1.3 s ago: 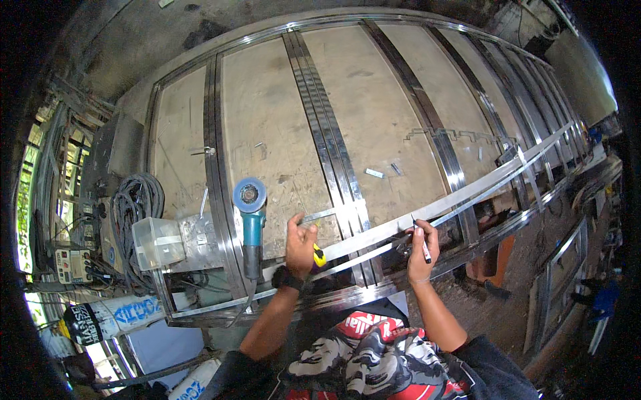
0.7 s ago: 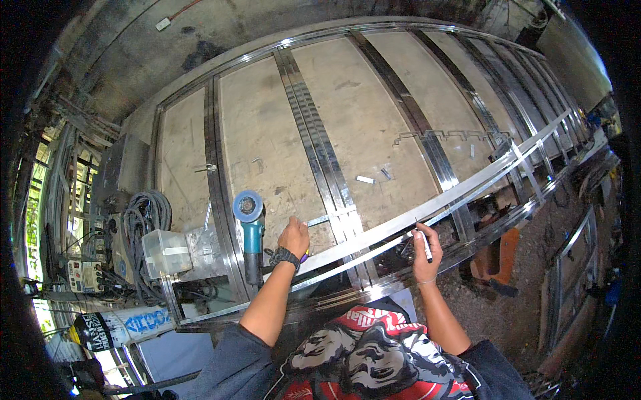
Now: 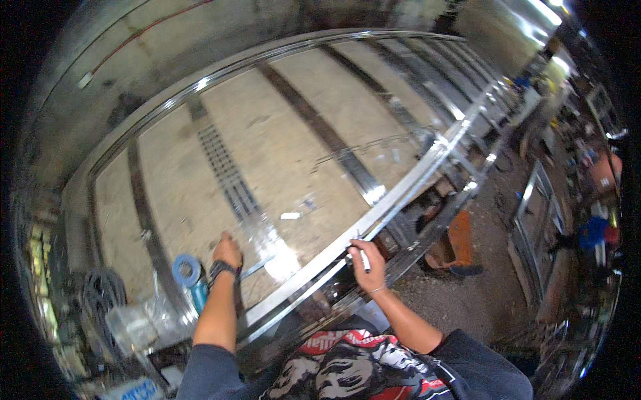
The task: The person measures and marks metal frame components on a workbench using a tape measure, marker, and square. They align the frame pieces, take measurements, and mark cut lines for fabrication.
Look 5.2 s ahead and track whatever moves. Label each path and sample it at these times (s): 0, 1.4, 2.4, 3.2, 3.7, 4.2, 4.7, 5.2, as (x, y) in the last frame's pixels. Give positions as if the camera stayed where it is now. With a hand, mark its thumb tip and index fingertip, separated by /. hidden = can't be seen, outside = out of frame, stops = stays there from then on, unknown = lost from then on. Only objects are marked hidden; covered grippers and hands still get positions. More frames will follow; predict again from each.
white marker pen: (364, 258) (432, 143) (413, 114) (400, 227) (359, 282) (364, 331) (340, 319) (336, 327)
steel try square: (448, 148) (443, 147) (431, 118) (356, 158) (281, 305) (306, 319) (276, 327) (268, 345)
short flat metal strip: (262, 264) (262, 264) (262, 264) (262, 264) (262, 264) (275, 255) (270, 282) (267, 327)
left hand: (233, 241)/(230, 239) (354, 264)/(367, 239) (353, 274)/(369, 250) (328, 224)/(344, 198) (272, 328)/(300, 314) (264, 268)/(263, 260) (257, 304)/(271, 293) (261, 342)/(268, 325)
right hand: (354, 251)/(355, 242) (416, 148)/(429, 141) (407, 119)/(416, 112) (375, 233)/(388, 221) (333, 285)/(350, 271) (339, 323)/(362, 320) (310, 320)/(332, 307) (304, 332)/(328, 316)

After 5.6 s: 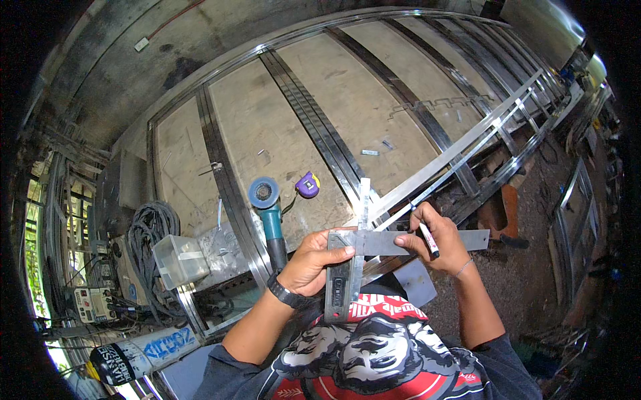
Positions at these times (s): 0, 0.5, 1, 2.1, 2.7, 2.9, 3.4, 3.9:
white marker pen: (427, 235) (423, 239) (423, 238) (408, 239) stops
right hand: (396, 241)/(417, 228) (394, 246)/(414, 231) (399, 239)/(411, 221) (386, 241)/(394, 238) stops

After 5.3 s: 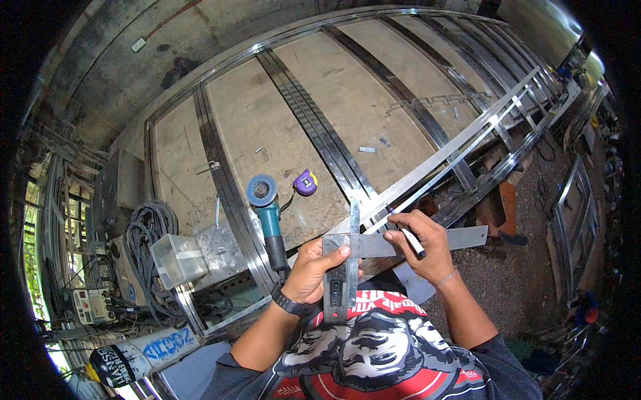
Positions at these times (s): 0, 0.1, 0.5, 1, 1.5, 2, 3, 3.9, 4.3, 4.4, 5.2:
white marker pen: (410, 238) (410, 238) (411, 235) (399, 236) (408, 237) (407, 240) (410, 235) (395, 238) (408, 229) (404, 238) (412, 228)
right hand: (390, 235)/(394, 221) (390, 235)/(394, 221) (393, 232)/(396, 217) (381, 239)/(388, 235) (392, 235)/(398, 234) (387, 237)/(392, 227) (390, 232)/(394, 220) (380, 239)/(388, 238) (390, 230)/(390, 217) (386, 235)/(387, 223) (390, 225)/(391, 213)

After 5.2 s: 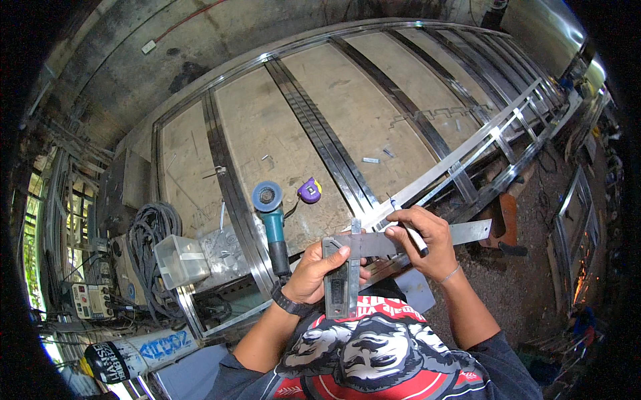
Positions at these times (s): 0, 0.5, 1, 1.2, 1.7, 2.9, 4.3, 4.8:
white marker pen: (413, 234) (412, 229) (413, 228) (412, 229) (407, 233) (402, 229) (433, 184) (436, 183)
steel try square: (367, 245) (366, 241) (366, 241) (366, 241) (367, 244) (364, 240) (392, 204) (396, 202)
short flat metal strip: (355, 264) (354, 264) (354, 265) (354, 266) (354, 268) (352, 264) (346, 226) (345, 224)
left hand: (344, 247)/(359, 242) (343, 242)/(358, 243) (342, 240)/(357, 244) (342, 241)/(356, 245) (344, 242)/(357, 247) (336, 239)/(354, 242) (340, 214)/(334, 203) (337, 216)/(333, 201)
right hand: (392, 230)/(393, 220) (391, 226)/(393, 215) (392, 225)/(395, 216) (391, 226)/(394, 216) (389, 231)/(396, 231) (385, 229)/(386, 218) (417, 187)/(417, 182) (421, 184)/(422, 181)

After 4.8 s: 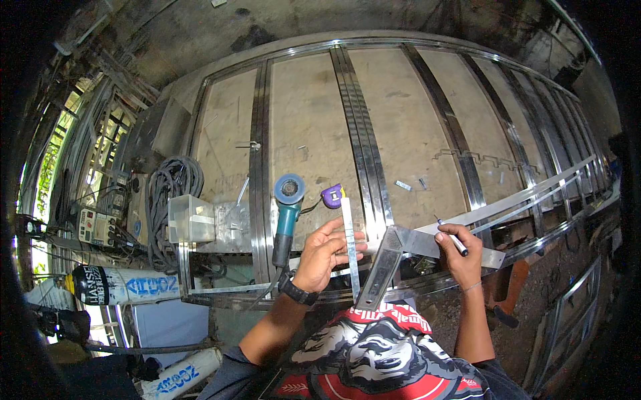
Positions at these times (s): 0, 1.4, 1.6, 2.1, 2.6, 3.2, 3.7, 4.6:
purple and yellow tape measure: (333, 196) (333, 196) (333, 196) (333, 196) (333, 196) (333, 196) (333, 196) (347, 199)
white marker pen: (454, 240) (459, 240) (462, 239) (452, 237) (461, 182) (449, 138) (450, 143) (422, 231)
steel try square: (409, 243) (416, 238) (421, 235) (417, 235) (430, 184) (429, 136) stops
short flat metal strip: (351, 247) (335, 234) (324, 229) (323, 237) (339, 225) (360, 231) (367, 225) (373, 220)
left hand: (346, 238)/(349, 220) (328, 224)/(328, 219) (308, 220)/(310, 220) (309, 237)/(303, 233) (325, 229)/(328, 229) (335, 235)/(339, 235) (346, 230)/(348, 233) (353, 211)/(348, 185)
right hand: (439, 236)/(441, 232) (444, 234)/(448, 230) (448, 232)/(452, 228) (441, 231)/(446, 227) (449, 178)/(454, 176) (443, 135)/(448, 136) (446, 144)/(447, 135) (409, 228)/(416, 220)

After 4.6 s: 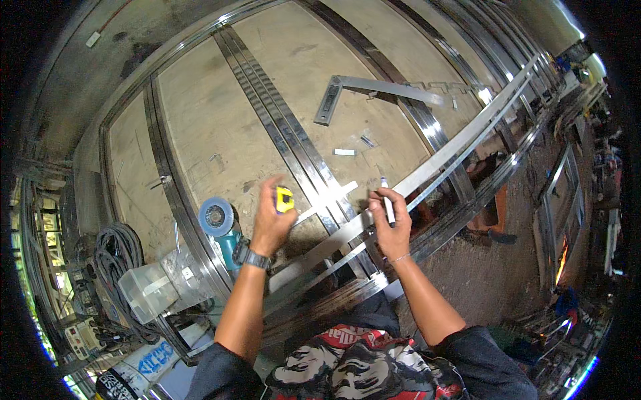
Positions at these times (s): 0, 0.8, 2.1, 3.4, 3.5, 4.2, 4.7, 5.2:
purple and yellow tape measure: (283, 200) (288, 215) (283, 214) (308, 203) (307, 203) (289, 207) (292, 218) (290, 222)
white marker pen: (388, 203) (367, 175) (361, 177) (387, 158) (353, 208) (321, 208) stops
short flat metal strip: (324, 203) (324, 203) (324, 203) hidden hidden (315, 214) stops
left hand: (297, 209)/(279, 181) (300, 213)/(296, 211) (301, 213)/(291, 214) (322, 202)/(311, 202) (319, 198)/(311, 199) (296, 202)/(290, 208) (300, 215)/(294, 219) (299, 219)/(293, 224)
right hand: (371, 205)/(376, 192) (357, 177)/(361, 171) (351, 184)/(353, 176) (376, 166)/(377, 159) (348, 223)/(342, 213) (324, 219)/(315, 208) stops

